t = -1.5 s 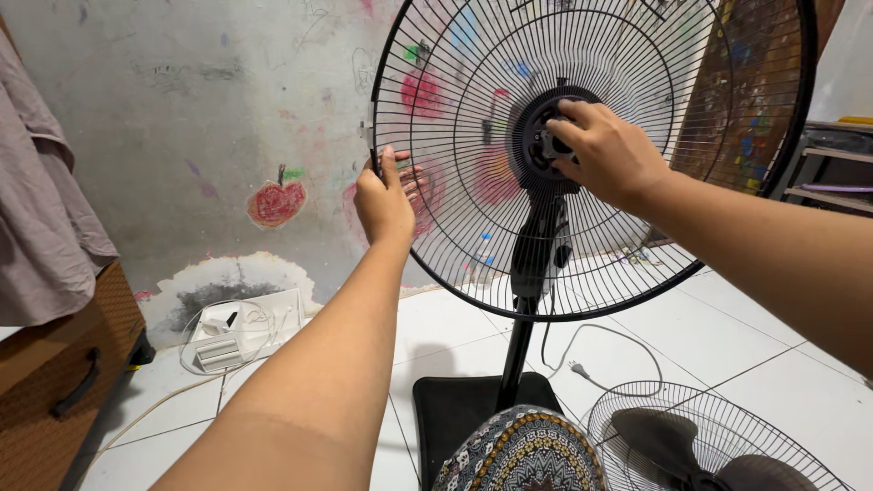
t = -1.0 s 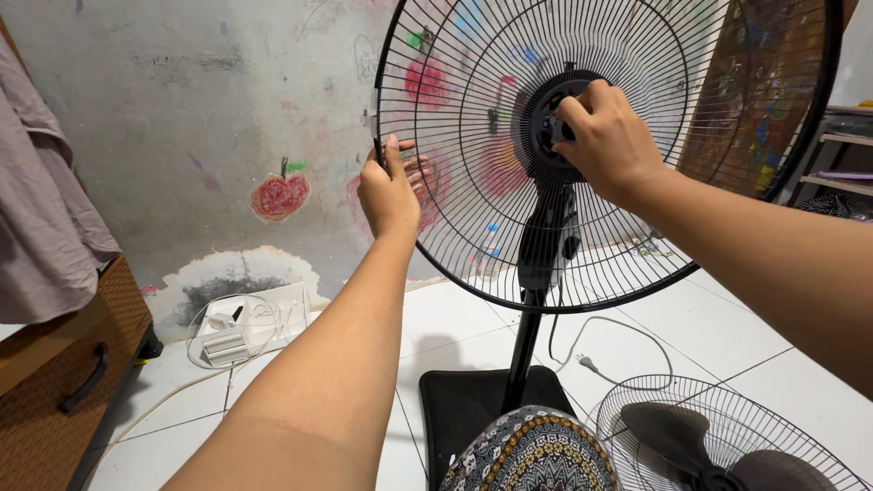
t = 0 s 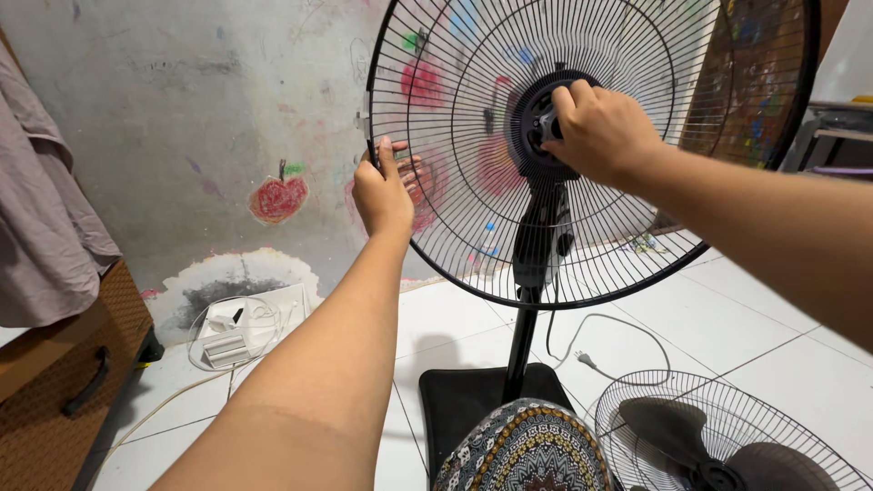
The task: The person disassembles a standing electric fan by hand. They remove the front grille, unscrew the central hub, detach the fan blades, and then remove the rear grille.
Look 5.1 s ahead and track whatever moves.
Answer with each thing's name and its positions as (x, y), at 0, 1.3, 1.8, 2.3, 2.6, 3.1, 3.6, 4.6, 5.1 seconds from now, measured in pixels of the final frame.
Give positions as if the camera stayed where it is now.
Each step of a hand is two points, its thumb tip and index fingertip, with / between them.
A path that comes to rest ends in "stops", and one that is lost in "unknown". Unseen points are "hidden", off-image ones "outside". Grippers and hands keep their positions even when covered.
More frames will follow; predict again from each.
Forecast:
left hand: (385, 138)/(404, 148) (380, 140)/(400, 150) (540, 131)/(528, 78) (549, 146)/(566, 94) (551, 148)/(567, 93) (552, 144)/(571, 94) (548, 147)/(574, 90) (548, 149)/(550, 108) (545, 149)/(554, 104)
right hand: (549, 149)/(571, 107) (555, 154)/(589, 122) (569, 150)/(585, 102) (571, 153)/(588, 107) (572, 153)/(588, 109) (569, 155)/(590, 107) (568, 155)/(584, 105) (569, 155)/(573, 109) (566, 157)/(572, 104)

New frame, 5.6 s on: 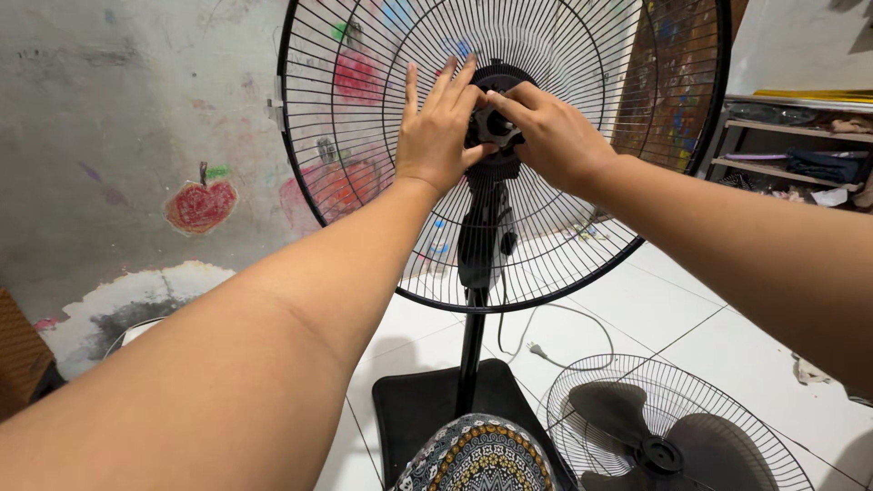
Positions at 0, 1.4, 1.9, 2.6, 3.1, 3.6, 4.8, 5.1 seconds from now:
left hand: (488, 151)/(477, 105) (486, 148)/(490, 104) (424, 121)/(431, 71) (324, 140)/(285, 105) (321, 140)/(286, 110) (312, 147)/(276, 119) stops
right hand: (524, 148)/(488, 95) (501, 150)/(504, 103) (500, 143)/(505, 102) (497, 142)/(504, 109) (485, 135)/(503, 106) (480, 129)/(531, 110) (499, 145)/(495, 111) (495, 139)/(499, 104)

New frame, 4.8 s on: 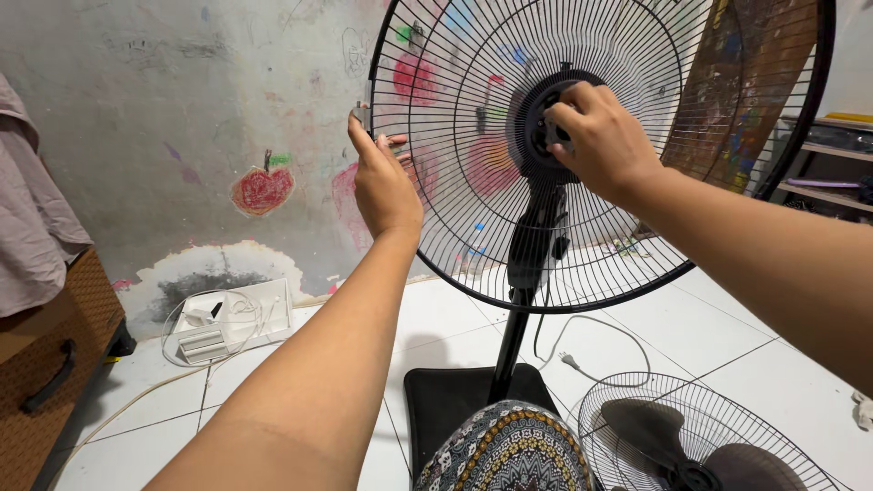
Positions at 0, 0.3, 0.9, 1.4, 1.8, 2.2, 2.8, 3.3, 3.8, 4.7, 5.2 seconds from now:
left hand: (384, 137)/(356, 109) (386, 137)/(357, 109) (394, 136)/(368, 109) (387, 136)/(361, 111) (389, 137)/(364, 110) (388, 135)/(364, 111) (378, 138)/(356, 117) (381, 143)/(391, 141) (376, 142)/(387, 139) (376, 152)/(384, 147) (373, 152)/(382, 146)
right hand: (555, 148)/(555, 114) (551, 141)/(558, 108) (555, 146)/(567, 109) (560, 153)/(561, 109) (558, 143)/(561, 112) (556, 140)/(562, 107) (552, 147)/(552, 107) (545, 142)/(556, 111) (543, 140)/(553, 107) (539, 139)/(582, 108) (540, 124)/(582, 102)

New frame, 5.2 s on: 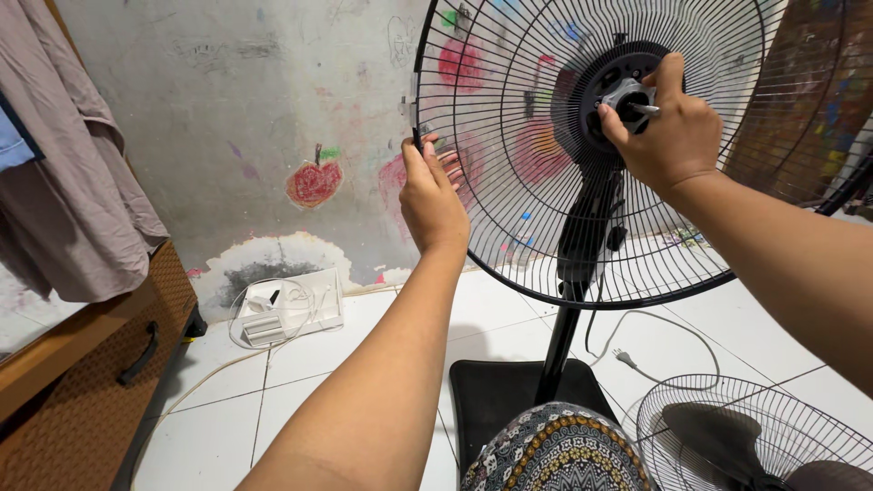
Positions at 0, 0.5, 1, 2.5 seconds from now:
left hand: (427, 144)/(435, 137) (431, 142)/(439, 137) (428, 141)/(435, 136) (612, 137)/(632, 80)
right hand: (606, 111)/(656, 85) (601, 111)/(654, 90) (607, 141)/(651, 90) (628, 138)/(660, 95)

